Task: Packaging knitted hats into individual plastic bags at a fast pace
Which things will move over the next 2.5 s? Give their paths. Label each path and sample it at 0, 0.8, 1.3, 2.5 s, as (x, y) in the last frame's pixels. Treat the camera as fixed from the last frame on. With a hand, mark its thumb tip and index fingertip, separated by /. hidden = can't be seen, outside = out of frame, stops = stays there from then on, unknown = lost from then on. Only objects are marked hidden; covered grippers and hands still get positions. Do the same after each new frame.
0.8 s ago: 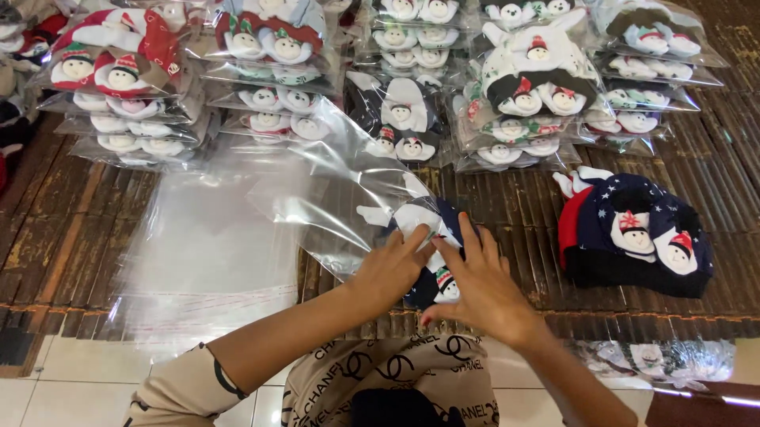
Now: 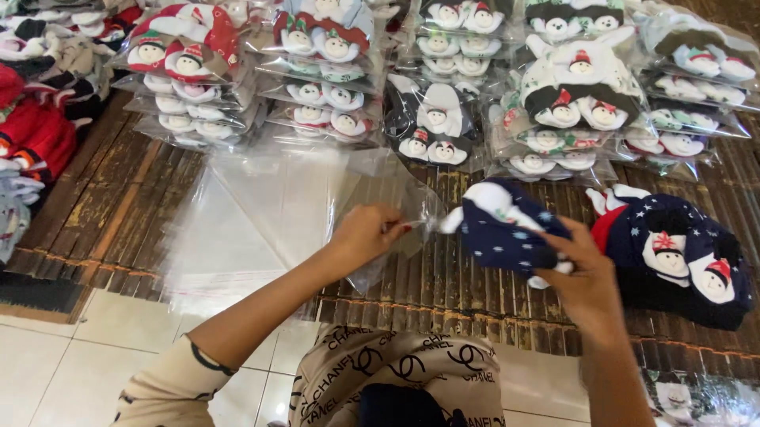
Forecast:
navy knitted hat with white snowman decorations: (508, 229) (429, 272) (441, 239) (436, 240)
clear plastic bag: (378, 213) (386, 203) (406, 202) (411, 222)
left hand: (400, 230)/(398, 226) (410, 208)/(416, 195) (421, 214)/(431, 197) (448, 274)/(449, 234)
right hand: (530, 271)/(533, 232) (466, 299)/(444, 272) (459, 267)/(446, 242) (442, 314)/(447, 238)

